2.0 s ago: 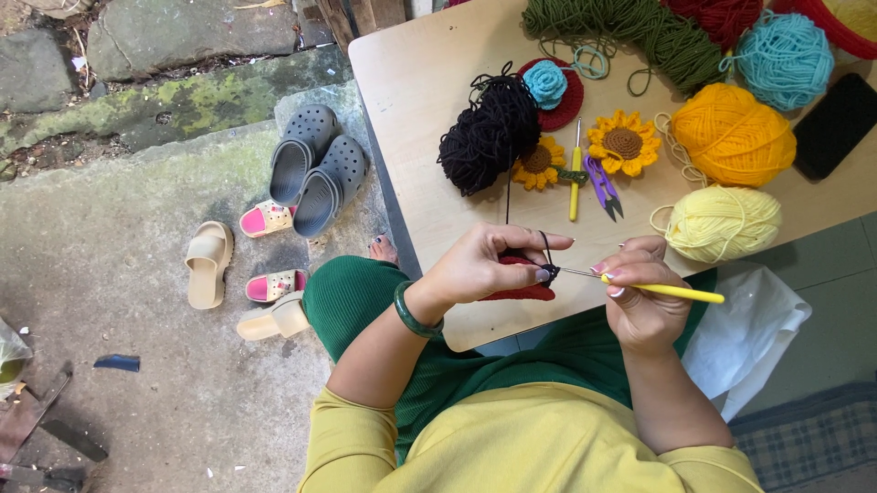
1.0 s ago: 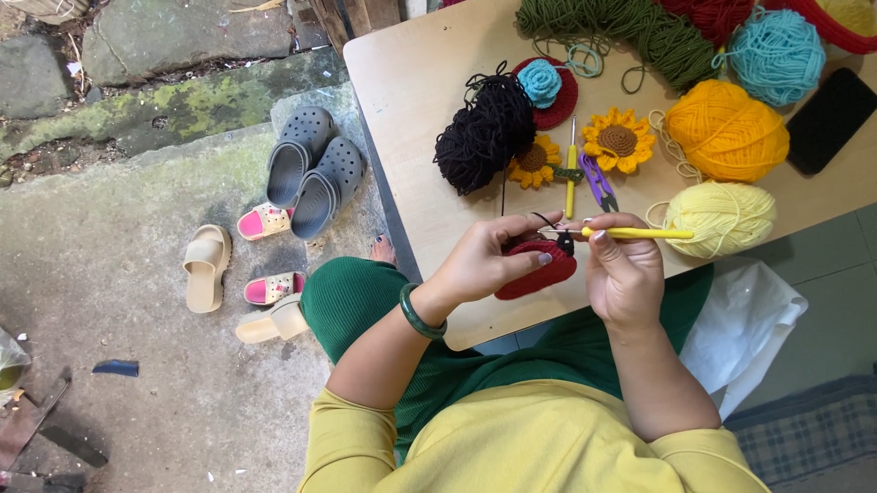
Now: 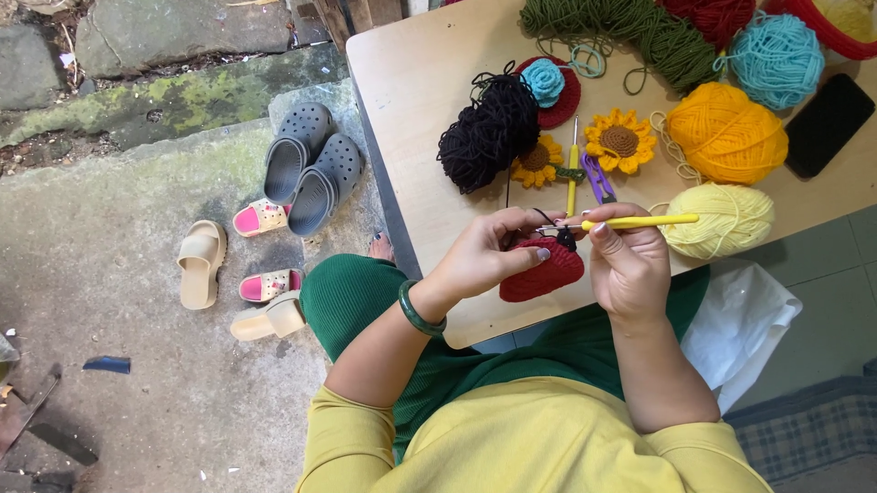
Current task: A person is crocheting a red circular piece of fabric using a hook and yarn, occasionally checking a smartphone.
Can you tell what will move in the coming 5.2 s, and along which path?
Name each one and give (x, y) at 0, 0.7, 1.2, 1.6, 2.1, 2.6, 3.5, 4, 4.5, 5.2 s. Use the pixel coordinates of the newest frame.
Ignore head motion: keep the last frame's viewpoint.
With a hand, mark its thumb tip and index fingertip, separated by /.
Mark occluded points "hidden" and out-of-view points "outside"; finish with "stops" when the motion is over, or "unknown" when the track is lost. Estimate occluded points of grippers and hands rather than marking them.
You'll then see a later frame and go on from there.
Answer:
red crocheted circle: (543, 271) (540, 275) (540, 276) (536, 271) (544, 262) (538, 254) (538, 261) (540, 265) stops
yellow crochet hook: (629, 222) (629, 222) (629, 222) (628, 223) (629, 227) (626, 232) (630, 230) (636, 235) (641, 238) (650, 234)
left hand: (553, 255)/(563, 217) (556, 255)/(566, 215) (558, 258)/(568, 217) (546, 257)/(553, 216) (554, 243)/(550, 205) (553, 244)/(547, 190) (550, 256)/(549, 198) (552, 260)/(554, 207) (553, 264)/(555, 213) (553, 257)/(558, 215)
right hand: (599, 222)/(591, 217) (600, 223)/(591, 215) (602, 226)/(592, 216) (604, 224)/(594, 216) (607, 221)/(598, 215) (599, 221)/(592, 214) (605, 226)/(595, 219) (609, 235)/(601, 228) (613, 238)/(605, 231) (624, 237)/(615, 230)

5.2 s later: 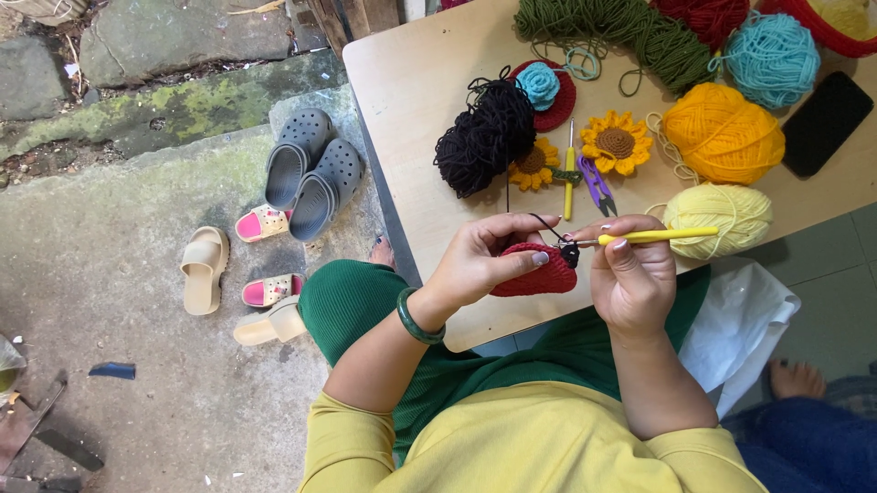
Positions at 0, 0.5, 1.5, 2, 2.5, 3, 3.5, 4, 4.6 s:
yellow crochet hook: (647, 236) (658, 239) (657, 234) (649, 233) (645, 231) (646, 230) (648, 231) (653, 238) (642, 265)
right hand: (621, 239)/(611, 232) (626, 244)/(617, 242) (628, 240)/(618, 236) (627, 240)/(617, 232) (622, 237)/(614, 231) (621, 236)/(614, 230) (623, 234)/(618, 227) (620, 243)/(616, 239) (598, 258)/(594, 258)

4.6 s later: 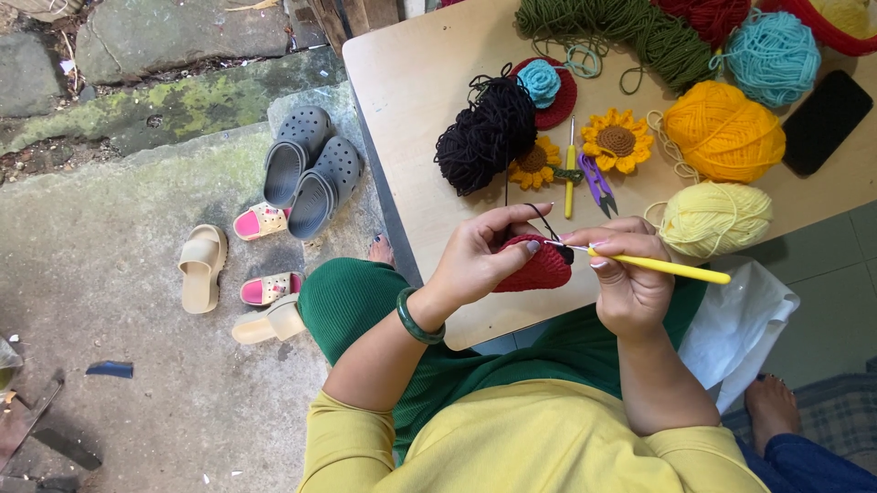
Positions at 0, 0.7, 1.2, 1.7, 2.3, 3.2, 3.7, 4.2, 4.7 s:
red crocheted circle: (534, 266) (534, 261) (534, 249) (537, 249) (530, 263) (535, 255) (534, 267) (540, 282) (533, 272)
yellow crochet hook: (644, 263) (634, 283) (621, 285) (616, 285) (630, 275) (619, 287) (608, 304) (596, 310) (624, 296)
black yarn skein: (485, 136) (485, 136) (485, 136) (485, 136) (485, 136) (485, 136) (485, 136) (499, 154) (502, 148)
left hand: (536, 247)/(549, 208) (537, 246)/(549, 204) (537, 241)/(546, 205) (541, 244)/(544, 202) (531, 239)/(545, 200) (543, 246)/(548, 206) (550, 253)/(544, 197) (556, 263)/(552, 205) (539, 252)/(535, 193)
right hand: (599, 256)/(595, 256) (580, 263)/(578, 261) (572, 259)/(573, 259) (568, 256)/(569, 256) (588, 256)/(582, 258) (573, 262)/(571, 261) (561, 266)/(566, 263) (564, 268)/(563, 280) (581, 277)/(584, 274)

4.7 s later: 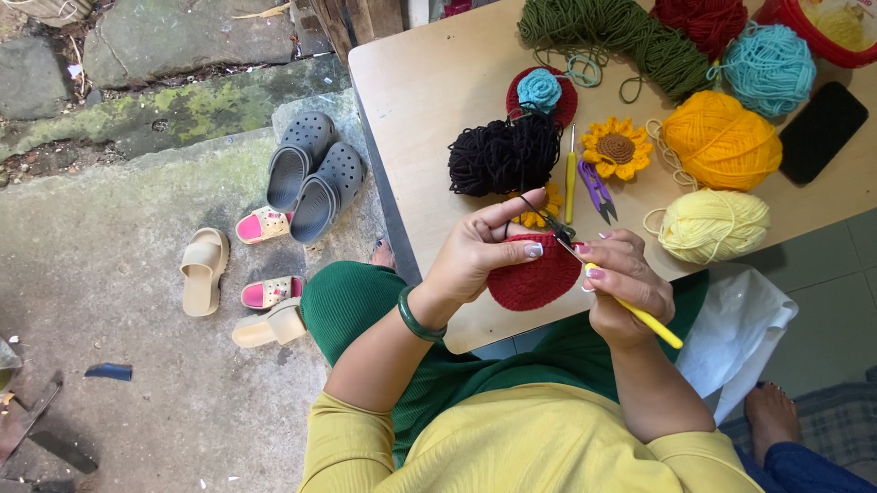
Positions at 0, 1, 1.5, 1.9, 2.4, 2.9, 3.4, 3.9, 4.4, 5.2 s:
red crocheted circle: (534, 274) (537, 279) (533, 260) (530, 288) (531, 283) (538, 270) (535, 268) (534, 266) (535, 268) (532, 255)
yellow crochet hook: (625, 299) (621, 304) (652, 281) (630, 244) (618, 242) (602, 226) (615, 230) (617, 227) (618, 226) (611, 213)
left hand: (541, 255)/(538, 197) (553, 265)/(552, 209) (542, 254)/(547, 206) (556, 266)/(559, 202) (553, 265)/(555, 208) (566, 260)/(560, 192) (562, 250)/(558, 189) (560, 253)/(556, 185) (561, 258)/(556, 185) (552, 239)/(538, 172)
right hand: (583, 279)/(585, 276) (580, 280)/(579, 282) (613, 270)/(609, 266) (611, 244)/(601, 238) (596, 242)/(588, 236) (588, 225)/(581, 218) (595, 230)/(591, 222) (594, 225)/(590, 219) (594, 225)/(590, 217) (590, 211)/(587, 205)

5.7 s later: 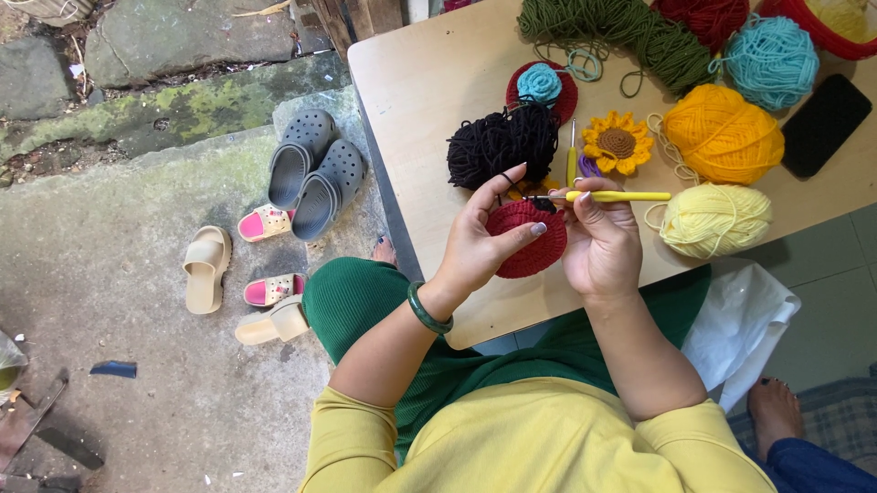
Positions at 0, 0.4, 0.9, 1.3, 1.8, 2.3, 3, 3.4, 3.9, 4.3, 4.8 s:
red crocheted circle: (528, 240) (527, 241) (527, 242) (524, 241) (526, 241) (533, 236) (555, 255) (552, 260) (554, 261) (510, 249) (546, 236)
yellow crochet hook: (608, 196) (608, 198) (609, 199) (617, 206) (635, 230) (640, 244) (626, 245) (619, 246) (607, 212) (538, 202) (586, 204)
black smartphone: (822, 126) (822, 126) (822, 126) (822, 126) (822, 126) (822, 126) (822, 126) (822, 126) (822, 126) (822, 126) (809, 106)
left hand: (541, 230)/(522, 163) (542, 231)/(522, 164) (543, 234)/(523, 167) (540, 230)/(528, 176) (541, 230)/(535, 183) (548, 226)/(541, 178) (567, 236)/(546, 166) (576, 239)/(560, 167) (571, 230)/(577, 187) (510, 209)/(509, 168) (525, 202)/(517, 191)
right hand: (584, 194)/(581, 188) (586, 195)/(583, 189) (587, 197)/(584, 191) (597, 207)/(590, 198) (600, 221)/(597, 219) (604, 228)/(605, 226) (599, 231)/(594, 221) (597, 232)/(594, 222) (583, 218)/(582, 200) (698, 192)/(712, 175) (750, 117)/(856, 98)

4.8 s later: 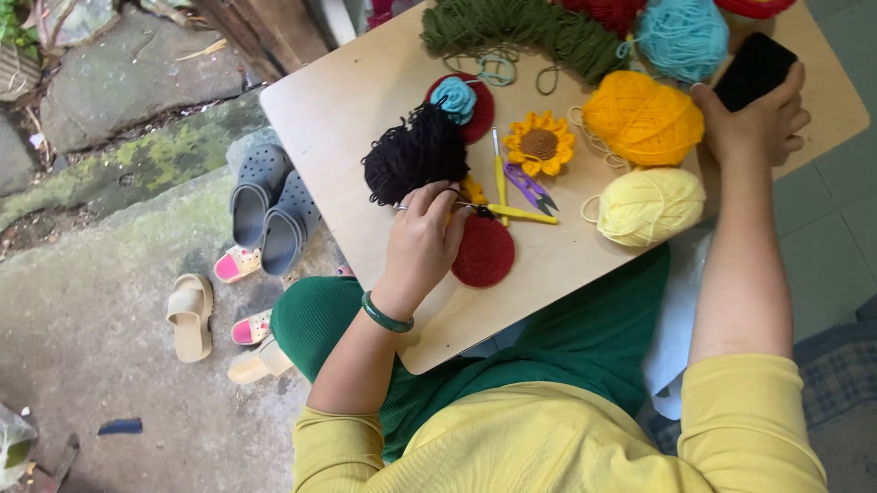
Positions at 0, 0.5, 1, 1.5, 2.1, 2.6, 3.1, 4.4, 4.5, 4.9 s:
black smartphone: (752, 77) (799, 131) (649, 298) (723, 221) (709, 203) (704, 218) (697, 210) (699, 229) stops
left hand: (465, 206)/(456, 196) (436, 199)/(439, 186) (590, 231)/(644, 286) (625, 229)/(661, 224) (613, 215)/(635, 197) (618, 235)/(641, 215) (608, 220)/(630, 209) (620, 232)/(644, 224) (621, 233)/(646, 226) (622, 229)/(651, 223)
right hand: (699, 93)/(799, 64) (778, 139)/(857, 129) (681, 336)/(641, 322) (725, 286)/(795, 245) (602, 296)/(693, 210) (783, 248)/(807, 230) (627, 284)/(724, 221) (674, 243)/(744, 205) (690, 244)/(747, 206) (700, 242)/(747, 205)

